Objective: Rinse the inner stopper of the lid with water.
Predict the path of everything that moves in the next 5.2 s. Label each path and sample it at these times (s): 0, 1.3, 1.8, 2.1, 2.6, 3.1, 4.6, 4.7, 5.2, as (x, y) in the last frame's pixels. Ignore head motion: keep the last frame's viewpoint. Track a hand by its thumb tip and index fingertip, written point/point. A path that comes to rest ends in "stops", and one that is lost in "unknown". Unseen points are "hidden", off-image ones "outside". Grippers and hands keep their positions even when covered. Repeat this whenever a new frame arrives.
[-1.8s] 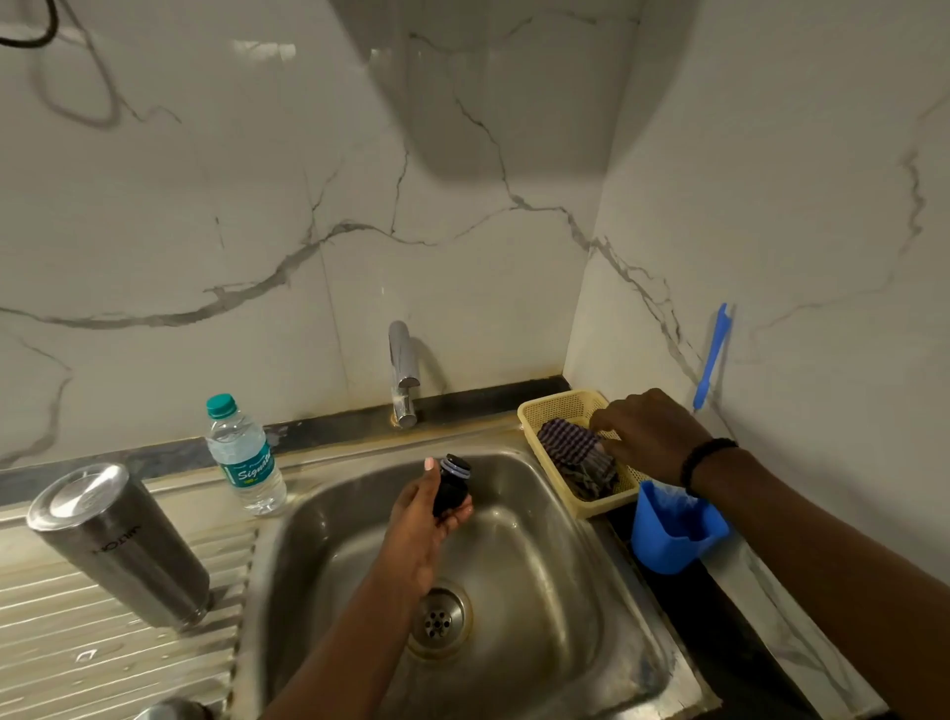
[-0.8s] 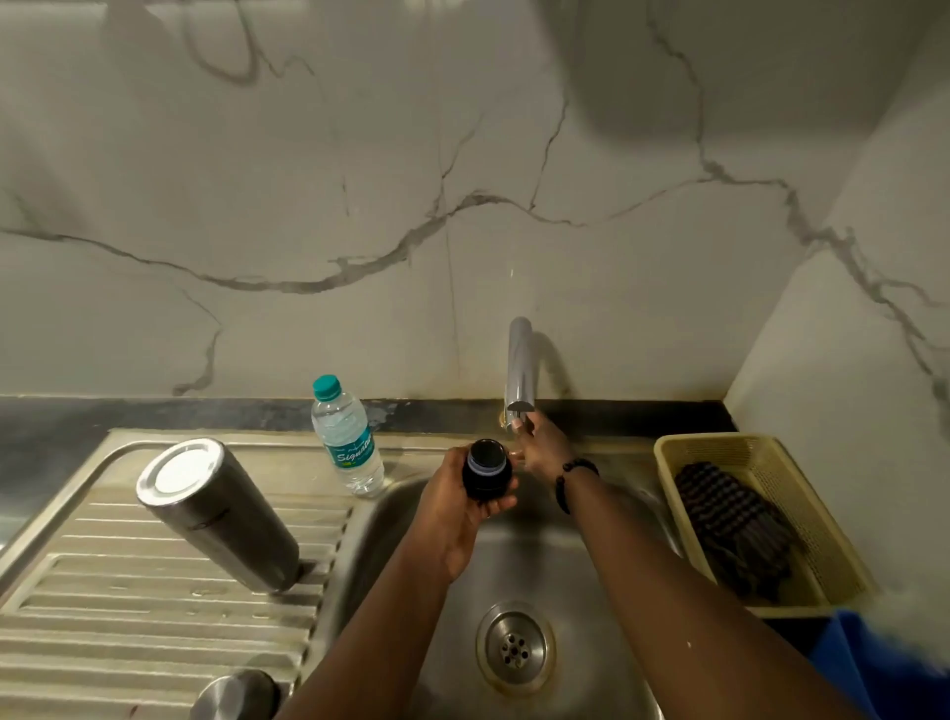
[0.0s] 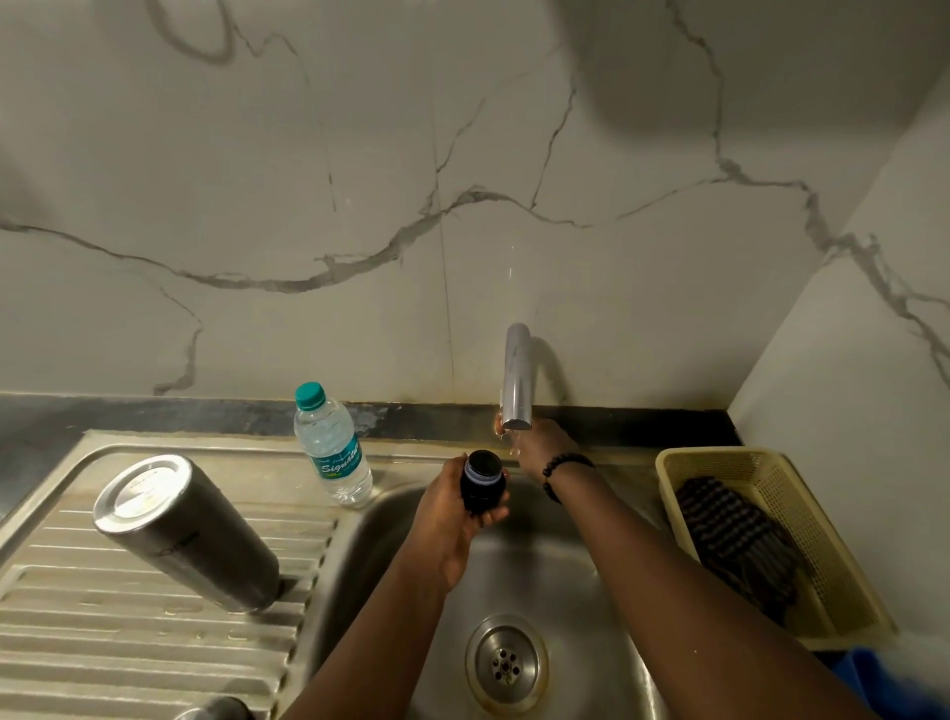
black inner stopper: (482, 481) (531, 474) (517, 482) (508, 482) (521, 494) (518, 478) (537, 488) (538, 489) (525, 475)
left hand: (467, 462)/(492, 467) (484, 486)/(517, 494) (494, 482)/(514, 470) (488, 474)/(505, 464) (490, 478)/(517, 473) (487, 473)/(518, 472) (521, 468)/(523, 467) (518, 474)/(521, 470) (535, 490)/(522, 459)
right hand: (517, 432)/(510, 433) (520, 482)/(527, 441) (509, 471)/(515, 447) (504, 472)/(506, 439) (526, 468)/(520, 462) (499, 489)/(510, 450) (559, 450)/(517, 471) (554, 450)/(523, 466) (540, 473)/(532, 442)

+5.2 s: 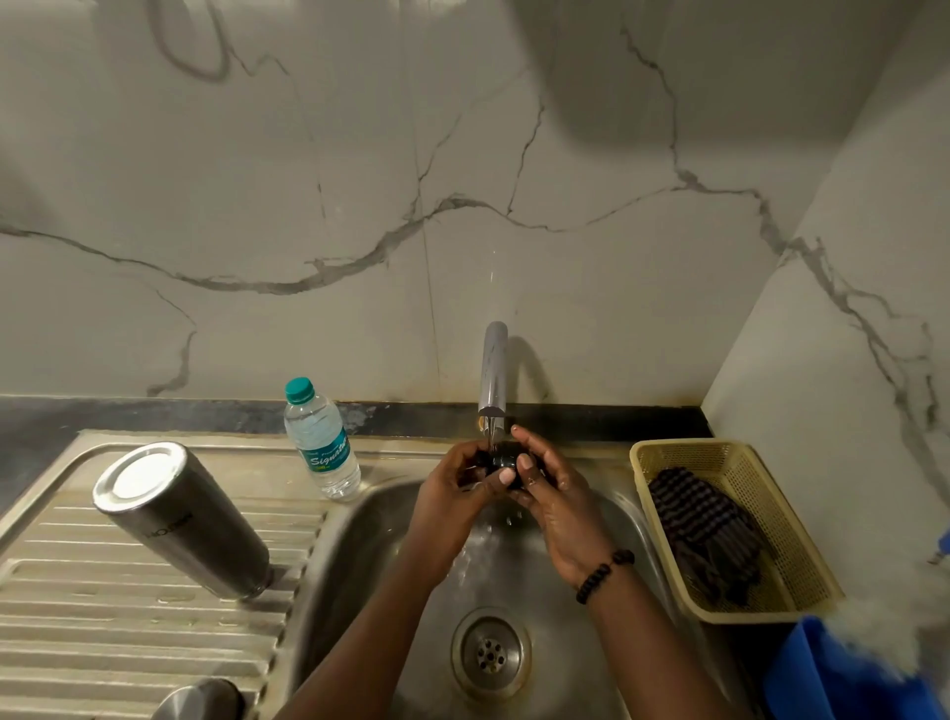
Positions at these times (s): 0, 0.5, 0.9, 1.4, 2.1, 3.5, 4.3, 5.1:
black inner stopper: (503, 462) (497, 466) (496, 470) (503, 466) (480, 480) (492, 482) (478, 480) (474, 516)
left hand: (511, 475)/(501, 447) (504, 484)/(490, 446) (500, 499)/(489, 450) (507, 497)/(488, 457) (499, 509)/(483, 457) (515, 508)/(502, 468) (503, 500)/(475, 460) (481, 542)/(460, 489)
right hand: (517, 459)/(509, 431) (503, 465)/(507, 442) (497, 476)/(505, 447) (498, 477)/(511, 440) (494, 457)/(490, 460) (483, 412)/(491, 402) (492, 409)/(496, 408) (457, 500)/(454, 487)

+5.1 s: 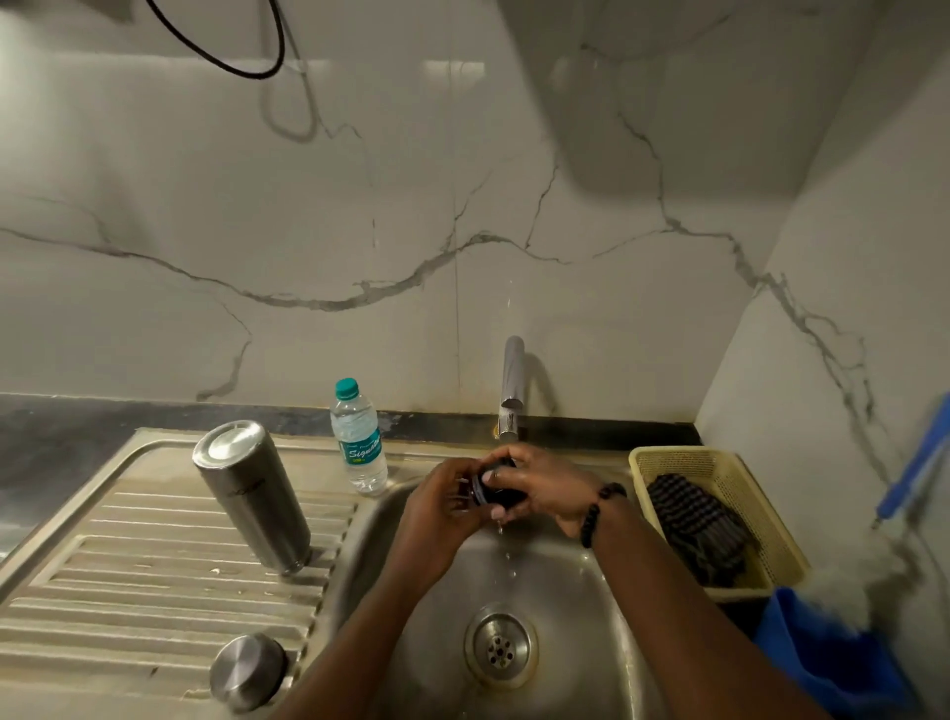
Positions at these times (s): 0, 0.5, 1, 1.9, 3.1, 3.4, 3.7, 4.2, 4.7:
black inner stopper: (499, 484) (524, 437) (479, 596) (184, 619) outside stops
left hand: (502, 514)/(485, 469) (444, 453)/(454, 449) (431, 607)/(436, 605) (180, 687)/(177, 656) (142, 603)/(116, 618) (237, 564)/(214, 575) (311, 577)/(290, 586) (340, 572)/(337, 576) (297, 614)/(288, 589)
right hand: (482, 477)/(479, 468) (533, 434)/(515, 418) (457, 611)/(470, 584) (179, 644)/(195, 572) (179, 619)/(179, 604) (291, 567)/(286, 562) (355, 551)/(339, 554) (350, 537)/(345, 533) (389, 631)/(387, 610)

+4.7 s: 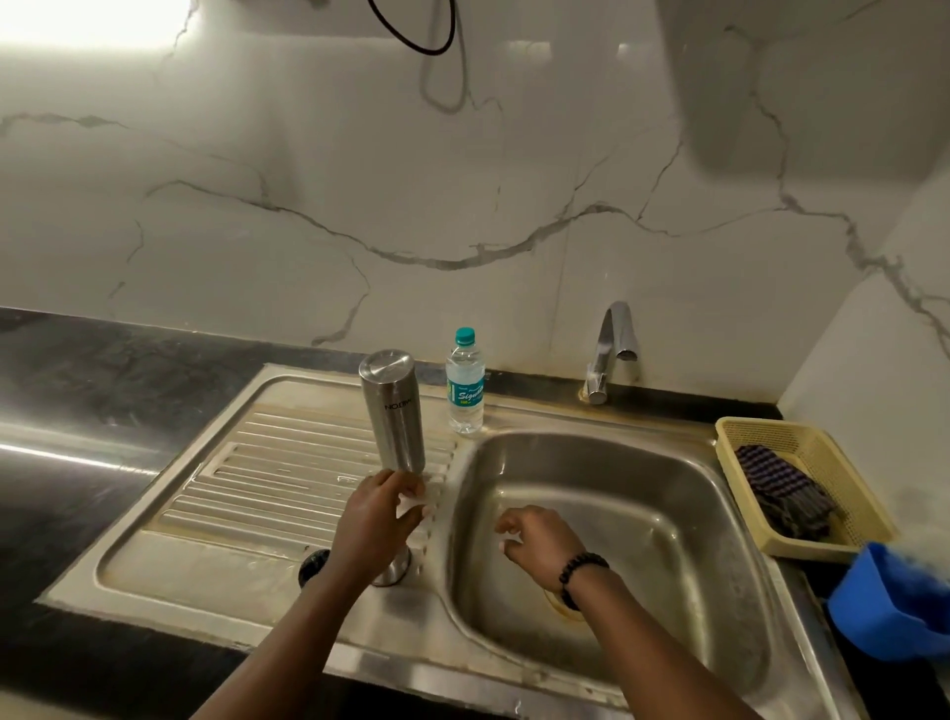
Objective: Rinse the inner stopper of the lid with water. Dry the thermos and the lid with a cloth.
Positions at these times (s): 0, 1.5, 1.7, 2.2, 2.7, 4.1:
left hand: (426, 514)/(420, 494) (455, 536)/(462, 511) (444, 539)/(452, 517) (379, 517)/(378, 509) (364, 475)/(354, 467) (426, 444)/(395, 404)
right hand: (500, 540)/(495, 525) (497, 530)/(498, 506) (511, 551)/(490, 503) (483, 542)/(475, 511) (466, 517)/(469, 484) (450, 490)/(445, 462)

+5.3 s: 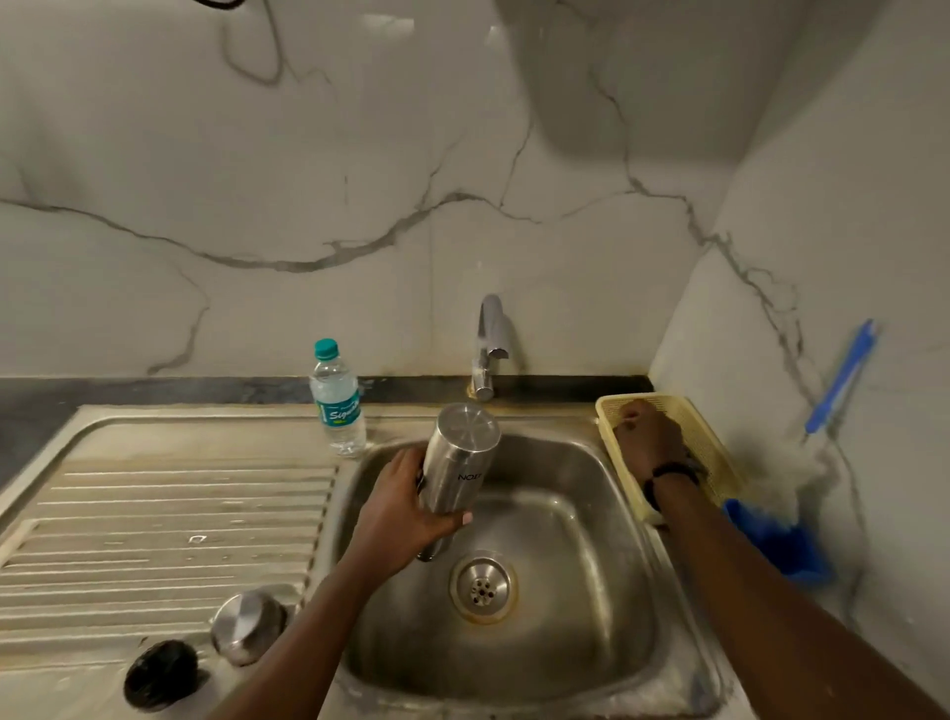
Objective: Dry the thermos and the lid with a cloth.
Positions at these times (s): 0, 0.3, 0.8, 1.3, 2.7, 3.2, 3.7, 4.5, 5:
steel thermos: (454, 475) (471, 470) (474, 460) (475, 464) (465, 462) (449, 436) (429, 400) (446, 416) (421, 424)
purple checked cloth: (689, 472) (689, 472) (643, 456) (672, 422) (452, 336) (444, 380) (419, 388) (428, 319) (408, 394)
left hand: (471, 518)/(439, 448) (487, 516)/(452, 444) (492, 501)/(454, 433) (498, 504)/(460, 437) (441, 400)/(465, 393) (437, 393)/(462, 396) (399, 358)/(442, 384) (421, 343)/(459, 347) (383, 359)/(429, 378)
right hand: (627, 420)/(622, 417) (654, 417)/(663, 421) (644, 434)/(648, 430) (660, 386)/(671, 396) (462, 333)/(449, 301) (446, 406)/(453, 347) (439, 397)/(439, 338) (443, 327)/(450, 279) (423, 404)/(425, 343)

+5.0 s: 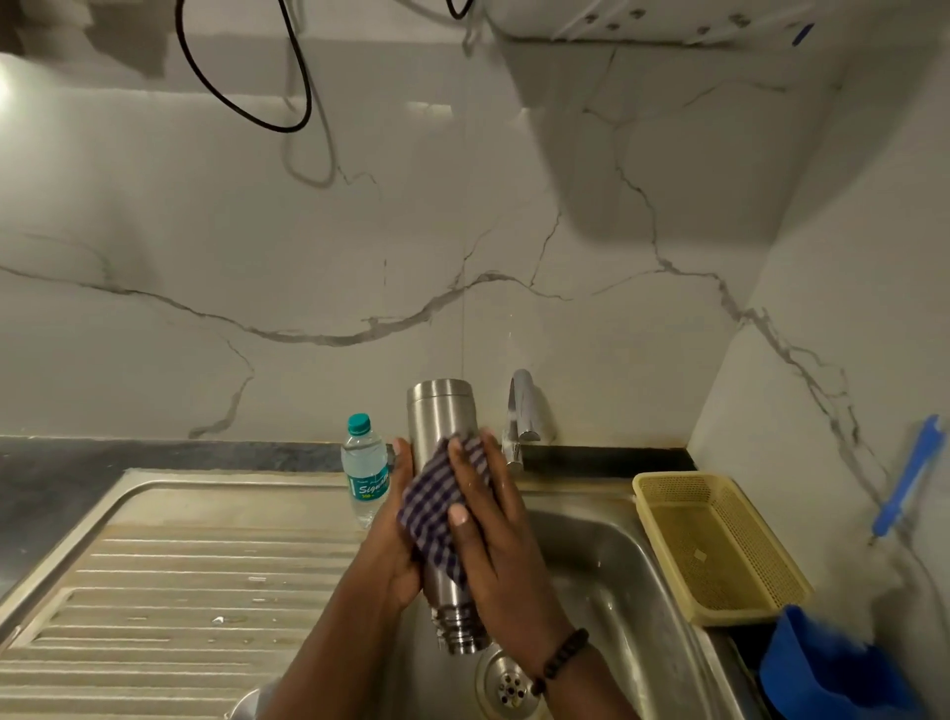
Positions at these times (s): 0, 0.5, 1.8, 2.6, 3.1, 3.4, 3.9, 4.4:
steel thermos: (450, 512) (469, 490) (403, 451) (400, 445) (427, 431) (476, 450) (466, 468) (417, 497)
purple checked cloth: (439, 502) (433, 412) (472, 504) (495, 491) (555, 497) (534, 361) (486, 397) (498, 437)
left hand: (415, 444)/(459, 462) (403, 411)/(452, 412) (352, 405)/(395, 424) (360, 404)/(396, 416) (472, 438)/(416, 380) (524, 489)/(473, 413) (517, 483)/(467, 429) (457, 435)/(411, 423)
right hand: (454, 500)/(456, 436) (450, 395)/(444, 346) (462, 512)/(487, 448) (487, 487)/(501, 458) (572, 439)/(551, 459) (543, 326)/(542, 320) (466, 423)/(516, 374) (491, 436)/(512, 415)

